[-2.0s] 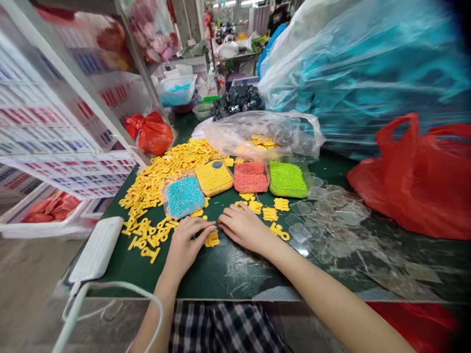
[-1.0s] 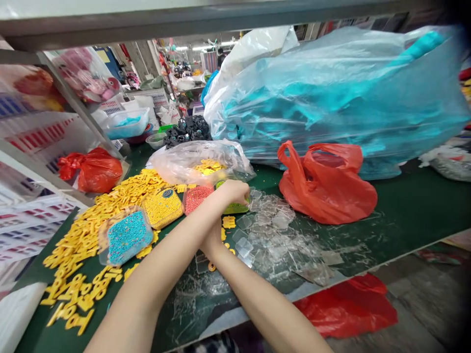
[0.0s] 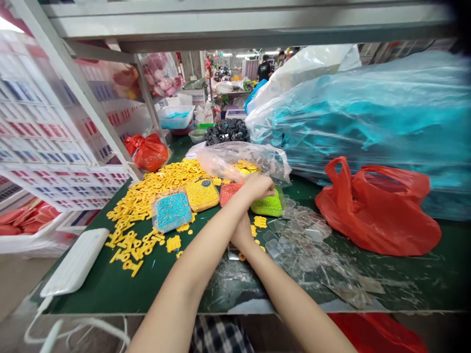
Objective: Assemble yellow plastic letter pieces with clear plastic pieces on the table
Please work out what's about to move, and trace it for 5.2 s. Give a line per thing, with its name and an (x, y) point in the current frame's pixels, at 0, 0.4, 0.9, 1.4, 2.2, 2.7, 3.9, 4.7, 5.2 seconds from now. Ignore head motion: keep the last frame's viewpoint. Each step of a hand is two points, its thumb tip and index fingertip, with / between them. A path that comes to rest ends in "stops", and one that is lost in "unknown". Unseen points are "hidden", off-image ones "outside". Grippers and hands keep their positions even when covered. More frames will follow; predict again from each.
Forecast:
pinch of green beads: hidden hidden hidden hidden hidden hidden hidden (210, 239) (205, 247)
left hand: (272, 193)/(270, 193) (195, 236)/(197, 239) (196, 257)/(198, 258) (195, 258)/(199, 259) (197, 259)/(200, 258) (197, 260)/(201, 256) (197, 254)/(200, 254) (186, 252)/(190, 252) (191, 259)/(194, 258)
right hand: (217, 218)/(217, 203) (202, 255)/(200, 244) (198, 261)/(198, 249) (200, 259)/(201, 260) (200, 261)/(202, 259) (199, 260)/(202, 259) (203, 236)/(188, 247) (218, 225)/(201, 227) (212, 230)/(197, 237)

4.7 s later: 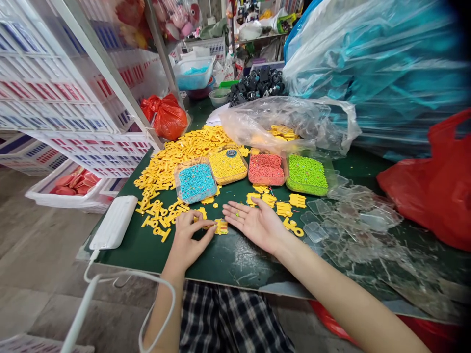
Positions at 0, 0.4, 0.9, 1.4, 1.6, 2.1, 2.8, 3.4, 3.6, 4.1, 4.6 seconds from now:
clear plastic cover: hidden hidden hidden hidden hidden hidden (215, 216) (220, 239) (218, 243) (216, 230) (211, 216)
pinch of green beads: (238, 214) (233, 222) (242, 208) hidden hidden hidden hidden hidden hidden hidden hidden
left hand: (212, 226)/(216, 225) (217, 232)/(220, 231) (210, 222)/(214, 223) (215, 226)/(218, 227) (215, 226)/(218, 225) (216, 226)/(219, 227) (208, 222)/(212, 220) (222, 236)/(218, 238) (218, 235)/(215, 245) (221, 244)/(220, 219) (210, 224)/(211, 208)
right hand: (246, 199)/(228, 200) (239, 205)/(223, 211) (253, 194)/(235, 194) unknown

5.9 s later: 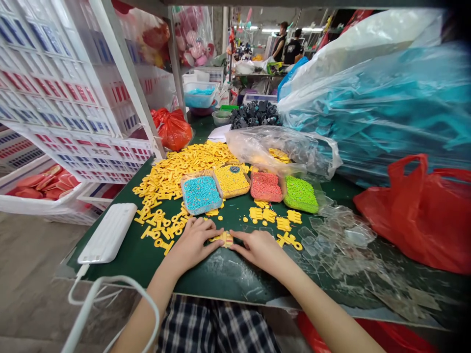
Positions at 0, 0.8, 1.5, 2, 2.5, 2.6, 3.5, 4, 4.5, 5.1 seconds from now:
yellow grooved plastic plate: (255, 213) (255, 213) (255, 213) (255, 213) (255, 213) (255, 213) (256, 212) (256, 212) (246, 223) (235, 240)
yellow ring-ended plastic handle: hidden hidden hidden hidden hidden hidden hidden hidden (193, 178) (229, 216)
clear plastic cover: hidden hidden hidden hidden hidden hidden hidden (257, 210) (248, 222) (237, 240)
left hand: (224, 241)/(226, 233) (227, 245)/(226, 232) (232, 229)/(230, 219) unknown
right hand: (231, 246)/(230, 234) (229, 235)/(233, 238) (285, 128)/(286, 133) unknown

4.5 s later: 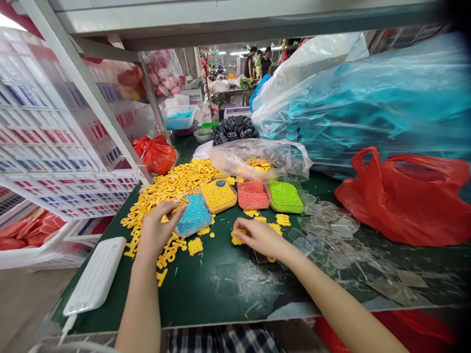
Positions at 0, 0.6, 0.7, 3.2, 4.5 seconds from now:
yellow grooved plastic plate: (238, 237) (230, 256) stops
yellow ring-ended plastic handle: (179, 202) (219, 234) (218, 241) (216, 255) (216, 255)
clear plastic cover: (238, 236) (231, 256) stops
left hand: (186, 209)/(185, 211) (224, 237)/(223, 240) (224, 241)/(226, 246) unknown
right hand: (236, 234)/(236, 235) (230, 270)/(229, 250) (231, 268)/(232, 250) (235, 266)/(236, 250) (233, 264)/(234, 253)

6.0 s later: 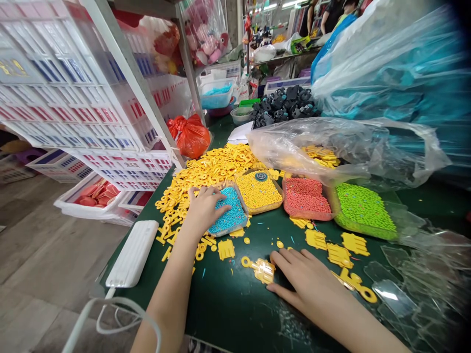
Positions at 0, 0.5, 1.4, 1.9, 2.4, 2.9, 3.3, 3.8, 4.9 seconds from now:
clear plastic cover: (265, 271) (265, 271) (264, 272) (265, 272) (267, 271) (274, 275) stops
left hand: (229, 204)/(225, 201) (231, 203)/(227, 208) (269, 261)/(269, 262) (268, 264)/(270, 267) (265, 260)/(265, 260) (268, 256)/(264, 255) (247, 200)/(242, 197) (263, 202)/(261, 199) (266, 196)/(263, 198)
right hand: (271, 281)/(270, 267) (271, 282)/(269, 266) (269, 285)/(270, 266) (267, 284)/(271, 269) (268, 285)/(271, 269) (269, 286)/(270, 269) (270, 286)/(272, 270) (270, 288)/(271, 271) (266, 289)/(269, 268)

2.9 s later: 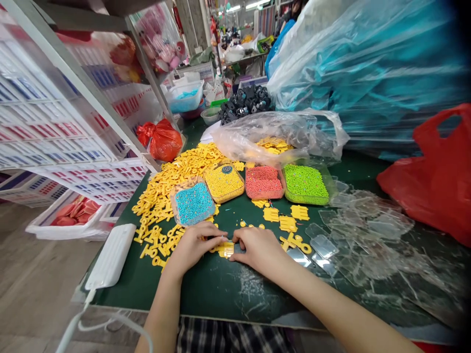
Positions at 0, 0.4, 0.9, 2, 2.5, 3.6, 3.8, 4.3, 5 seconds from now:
left hand: (225, 233)/(225, 235) (208, 191)/(207, 190) (228, 192)/(227, 190) (228, 186)/(226, 189) (227, 243)/(228, 244) (226, 242)/(230, 240) (229, 245)/(233, 243) (227, 232)/(230, 227) (275, 191)/(278, 187)

